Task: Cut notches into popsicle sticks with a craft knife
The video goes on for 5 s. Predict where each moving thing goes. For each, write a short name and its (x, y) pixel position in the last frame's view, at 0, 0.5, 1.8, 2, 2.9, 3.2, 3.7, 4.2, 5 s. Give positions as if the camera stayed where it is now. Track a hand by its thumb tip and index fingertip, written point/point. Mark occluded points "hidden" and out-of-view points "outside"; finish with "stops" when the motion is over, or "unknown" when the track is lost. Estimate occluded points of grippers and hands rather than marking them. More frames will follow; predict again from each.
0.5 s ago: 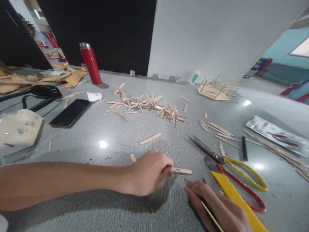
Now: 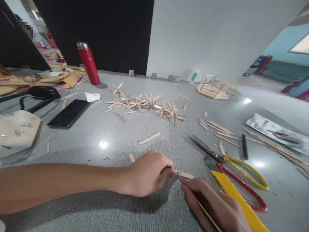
gold and black craft knife: hidden (207, 209) (214, 206) (233, 207) (236, 210) (236, 208) (239, 222) (216, 199) (205, 193)
notched popsicle stick: (180, 174) (180, 175) (179, 175) (182, 175) (193, 171) (193, 179) (193, 193) hidden hidden
left hand: (174, 172)/(165, 182) (174, 174)/(165, 183) (175, 176)/(169, 186) (174, 174)/(169, 184) (182, 169)/(182, 176) (191, 197)/(183, 191) (212, 227)/(190, 201) (167, 151)/(164, 157) (151, 130)/(157, 116)

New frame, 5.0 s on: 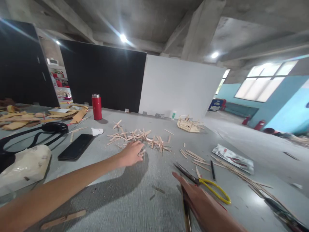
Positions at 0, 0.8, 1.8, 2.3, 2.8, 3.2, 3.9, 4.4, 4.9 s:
gold and black craft knife: (186, 209) (166, 179) (145, 156) stops
black pen: (213, 170) (213, 170) (213, 170) (217, 171) (221, 172) (216, 214) (200, 207) stops
pen-marked popsicle stick: hidden hidden (174, 217) (176, 216) (175, 215) (173, 213) (166, 209) stops
left hand: (144, 159)/(148, 148) (170, 213)/(172, 204) (169, 225)/(168, 218) (169, 218)/(173, 216) outside outside/(172, 223) outside/(170, 222) outside/(169, 223) unknown
right hand: (184, 194)/(174, 176) (196, 164)/(195, 157) (175, 205)/(175, 215) (203, 174)/(202, 170) (214, 164)/(214, 167) (190, 192)/(185, 192) (166, 202)/(176, 215) (164, 203)/(177, 217) (164, 205)/(177, 217)

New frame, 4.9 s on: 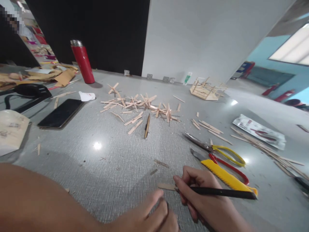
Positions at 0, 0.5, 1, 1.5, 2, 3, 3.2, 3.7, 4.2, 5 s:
black pen: (218, 191) (216, 191) (216, 191) (216, 192) (215, 191) (237, 192) (221, 197) (218, 195) stops
right hand: (170, 182)/(185, 196) (169, 182)/(186, 197) (169, 180)/(186, 197) (170, 179)/(186, 198) (170, 178)/(186, 199) (180, 172)/(193, 185) (171, 184)/(186, 199) (171, 184)/(188, 201) (171, 184)/(188, 201) (171, 183)/(191, 202)

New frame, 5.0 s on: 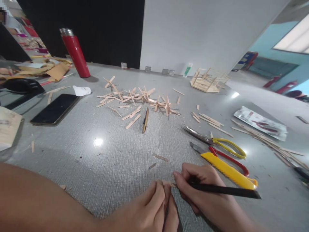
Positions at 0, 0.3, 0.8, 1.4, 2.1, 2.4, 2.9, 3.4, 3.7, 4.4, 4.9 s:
left hand: (169, 210)/(174, 194) (170, 212)/(173, 194) (170, 212)/(172, 194) (172, 217)/(172, 194) (175, 221)/(173, 194) (173, 217)/(172, 194) (172, 214)/(173, 195) (175, 219)/(174, 194) (175, 220)/(174, 194) stops

